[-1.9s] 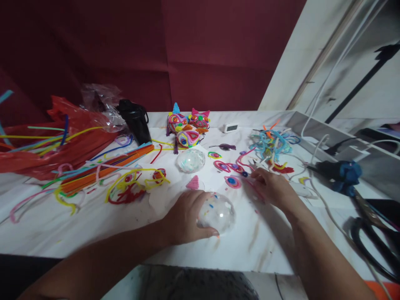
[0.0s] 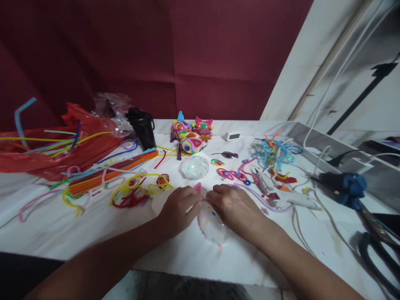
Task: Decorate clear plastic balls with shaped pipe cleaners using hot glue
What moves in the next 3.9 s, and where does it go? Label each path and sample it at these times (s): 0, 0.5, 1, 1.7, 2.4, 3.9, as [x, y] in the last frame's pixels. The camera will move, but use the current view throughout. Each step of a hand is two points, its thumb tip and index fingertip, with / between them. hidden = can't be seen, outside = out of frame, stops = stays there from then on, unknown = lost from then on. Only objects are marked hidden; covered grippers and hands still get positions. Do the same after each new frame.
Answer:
light pink pipe cleaner: [204, 199] [206, 194] [211, 185] [214, 181] stops
left hand: [199, 201]/[203, 203] [202, 196]/[209, 207] [207, 188]/[212, 191] [215, 182]/[214, 182] [214, 187]/[213, 185] [214, 183]/[213, 181]
right hand: [212, 199]/[213, 206] [215, 197]/[212, 202] [219, 188]/[216, 193] [217, 184]/[219, 188] [220, 183]/[215, 184] [216, 187]/[212, 186]

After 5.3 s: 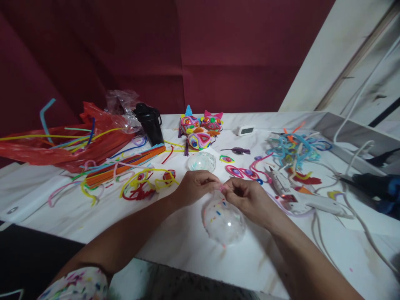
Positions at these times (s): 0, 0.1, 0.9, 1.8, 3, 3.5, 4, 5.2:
left hand: [220, 185]/[221, 188] [219, 187]/[220, 191] [217, 191]/[223, 190] [215, 192]/[221, 188] [211, 184]/[214, 188] [211, 186]/[215, 190] [211, 188]/[211, 194] [219, 190]/[219, 187]
right hand: [222, 191]/[227, 198] [223, 192]/[228, 200] [221, 190]/[229, 196] [222, 188]/[222, 195] [217, 187]/[216, 192] [216, 187]/[218, 192] [216, 188]/[218, 193] [222, 188]/[221, 193]

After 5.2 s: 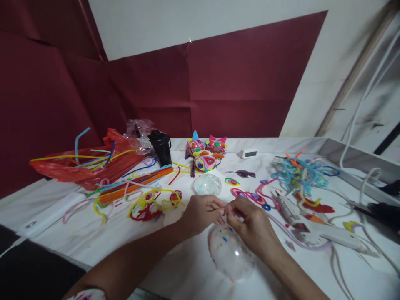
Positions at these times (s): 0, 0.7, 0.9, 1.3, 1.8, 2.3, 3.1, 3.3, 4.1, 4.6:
light pink pipe cleaner: [224, 212] [222, 208] [223, 208] [221, 203] [222, 203] [220, 202] [223, 203] [224, 203] [222, 211] [223, 212]
left hand: [226, 213]/[225, 210] [228, 210]/[224, 209] [225, 210]/[224, 211] [223, 204]/[221, 206] [222, 200]/[218, 209] [221, 201]/[218, 208] [225, 203]/[222, 206] [224, 202]/[223, 207] [224, 210]/[220, 214] [221, 215]/[221, 219]
right hand: [228, 210]/[228, 216] [226, 208]/[225, 214] [228, 209]/[225, 213] [226, 211]/[221, 203] [225, 210]/[222, 205] [227, 209]/[221, 204] [230, 206]/[225, 208] [229, 206]/[225, 209] [225, 214]/[223, 218] [227, 214]/[222, 215]

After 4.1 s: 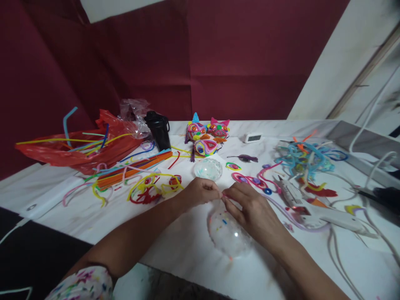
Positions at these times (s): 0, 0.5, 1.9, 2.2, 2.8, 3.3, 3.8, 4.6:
right hand: [225, 198]/[223, 202] [228, 198]/[222, 200] [230, 192]/[229, 196] [231, 194]/[227, 197] [228, 192]/[226, 196] [229, 192]/[227, 195] [229, 193]/[226, 196] [231, 195]/[228, 200]

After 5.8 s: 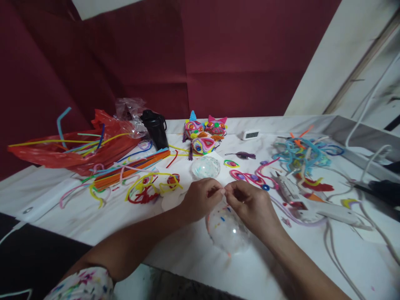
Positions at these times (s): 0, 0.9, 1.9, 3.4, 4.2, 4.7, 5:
right hand: [226, 192]/[225, 196] [222, 187]/[222, 188] [229, 191]/[222, 194] [227, 192]/[222, 194] [225, 191]/[220, 189] [223, 188]/[219, 187] [223, 189]/[221, 190]

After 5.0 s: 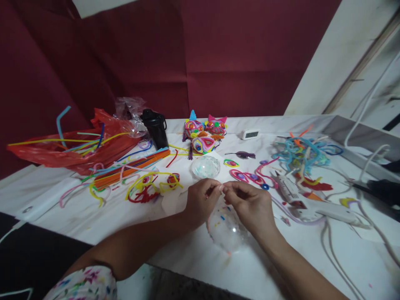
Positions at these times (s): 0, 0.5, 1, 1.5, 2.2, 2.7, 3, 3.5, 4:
right hand: [224, 188]/[221, 189] [225, 189]/[223, 192] [224, 190]/[223, 193] [224, 190]/[224, 190] [226, 188]/[226, 190] [224, 192]/[226, 191] [224, 194]/[225, 189] [221, 193]/[225, 188] [223, 194]/[235, 186]

